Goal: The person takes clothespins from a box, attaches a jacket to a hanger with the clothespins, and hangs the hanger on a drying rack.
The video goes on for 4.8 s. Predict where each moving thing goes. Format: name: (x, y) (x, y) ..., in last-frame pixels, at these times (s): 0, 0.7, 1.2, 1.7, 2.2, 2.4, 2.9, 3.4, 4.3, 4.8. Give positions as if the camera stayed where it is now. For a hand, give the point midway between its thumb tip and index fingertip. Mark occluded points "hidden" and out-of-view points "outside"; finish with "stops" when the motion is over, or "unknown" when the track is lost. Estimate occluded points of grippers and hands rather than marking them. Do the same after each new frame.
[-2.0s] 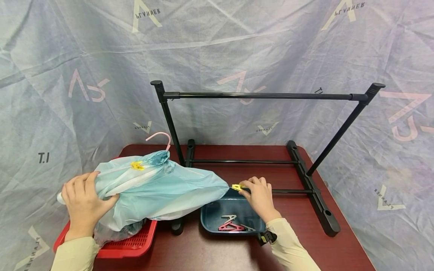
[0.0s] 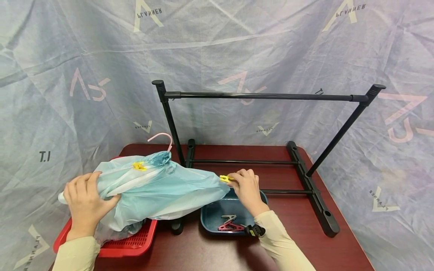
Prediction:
yellow clothespin: (225, 179) (219, 178) (213, 177) (208, 177) (204, 176) (203, 177) stops
right hand: (227, 181) (221, 179) (215, 178) (210, 178) (206, 178) (205, 177) (204, 176) stops

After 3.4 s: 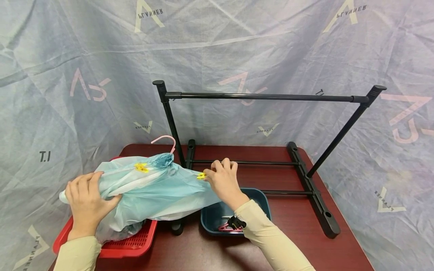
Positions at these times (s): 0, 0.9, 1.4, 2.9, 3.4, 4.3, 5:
pink hanger: (172, 151) (171, 150) (168, 148) (165, 146) stops
yellow clothespin: (202, 176) (203, 176) (203, 174) (207, 168) stops
right hand: (204, 176) (204, 174) (202, 175) (197, 182) (196, 186) (196, 185) (199, 182)

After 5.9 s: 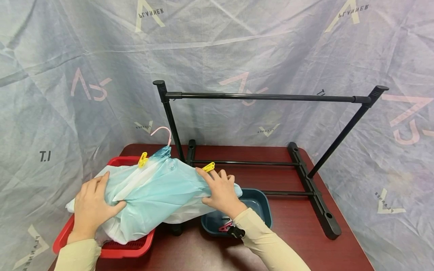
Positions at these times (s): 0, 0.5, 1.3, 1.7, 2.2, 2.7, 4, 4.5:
light blue and white jacket: (155, 195) (157, 195) (161, 195) (164, 195) (166, 194) (170, 193) (177, 190) (180, 189)
pink hanger: (169, 145) (173, 145) (180, 145) (184, 145) (190, 145) (195, 144) (212, 143) (218, 143)
yellow clothespin: (209, 167) (211, 169) (216, 171) (219, 171) (223, 172) (227, 173) (238, 176) (241, 177)
yellow clothespin: (143, 160) (146, 159) (153, 157) (157, 156) (163, 154) (169, 152) (187, 146) (194, 144)
left hand: (116, 186) (117, 185) (118, 183) (117, 181) (117, 182) (120, 184) (125, 187) (128, 192)
right hand: (200, 183) (202, 185) (206, 187) (209, 187) (213, 187) (217, 187) (226, 187) (230, 187)

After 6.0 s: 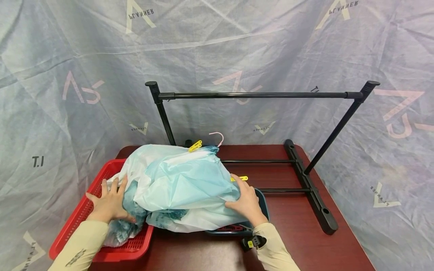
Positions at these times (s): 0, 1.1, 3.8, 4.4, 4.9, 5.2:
pink hanger: (219, 145) (217, 150) (218, 156) (221, 154) (223, 153) (226, 152)
yellow clothespin: (195, 146) (194, 152) (196, 156) (199, 154) (201, 153) (203, 152)

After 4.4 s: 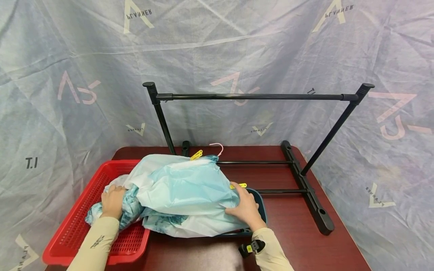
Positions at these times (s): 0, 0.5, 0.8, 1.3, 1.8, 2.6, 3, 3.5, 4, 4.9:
light blue and white jacket: (177, 196) (178, 195) (180, 194) (181, 194) (182, 194) (184, 194) (186, 193) (189, 193) (192, 192) (199, 190)
pink hanger: (219, 155) (221, 154) (223, 153) (225, 153) (225, 153) (228, 152) (230, 151) (232, 150) (234, 149) (239, 147)
yellow clothespin: (239, 186) (242, 185) (244, 185) (245, 186) (246, 186) (250, 184) (251, 184) (254, 183) (257, 182) (262, 181)
yellow clothespin: (197, 155) (199, 154) (201, 153) (202, 154) (203, 154) (205, 152) (207, 151) (209, 151) (211, 150) (217, 148)
left hand: (124, 195) (119, 190) (123, 190) (131, 190) (124, 191) (129, 184) (133, 183) (139, 183) (146, 182) (161, 177)
right hand: (228, 197) (230, 196) (232, 196) (234, 196) (235, 197) (237, 195) (240, 195) (242, 193) (245, 192) (250, 191)

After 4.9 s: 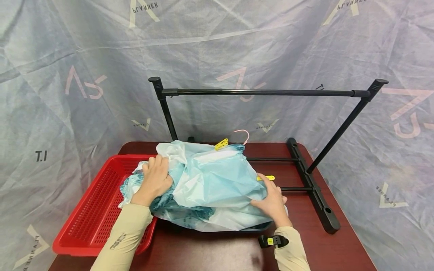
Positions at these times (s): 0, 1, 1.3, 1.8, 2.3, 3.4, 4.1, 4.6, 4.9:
light blue and white jacket: (204, 186) (214, 184) (217, 183) (222, 182) (226, 181) (235, 180) (242, 179) (246, 178) (249, 178)
pink hanger: (245, 143) (258, 141) (261, 141) (269, 140) (274, 139) (288, 137) (296, 137) (301, 136) (306, 136)
yellow clothespin: (267, 178) (277, 179) (280, 179) (286, 180) (290, 180) (301, 180) (308, 181) (313, 181) (316, 182)
yellow clothespin: (222, 144) (235, 139) (238, 138) (246, 136) (250, 134) (263, 131) (270, 130) (275, 129) (279, 128)
left hand: (166, 172) (183, 167) (187, 166) (197, 164) (204, 164) (219, 163) (228, 161) (233, 159) (237, 159)
right hand: (255, 188) (264, 187) (266, 187) (271, 186) (274, 186) (283, 184) (289, 184) (293, 183) (296, 183)

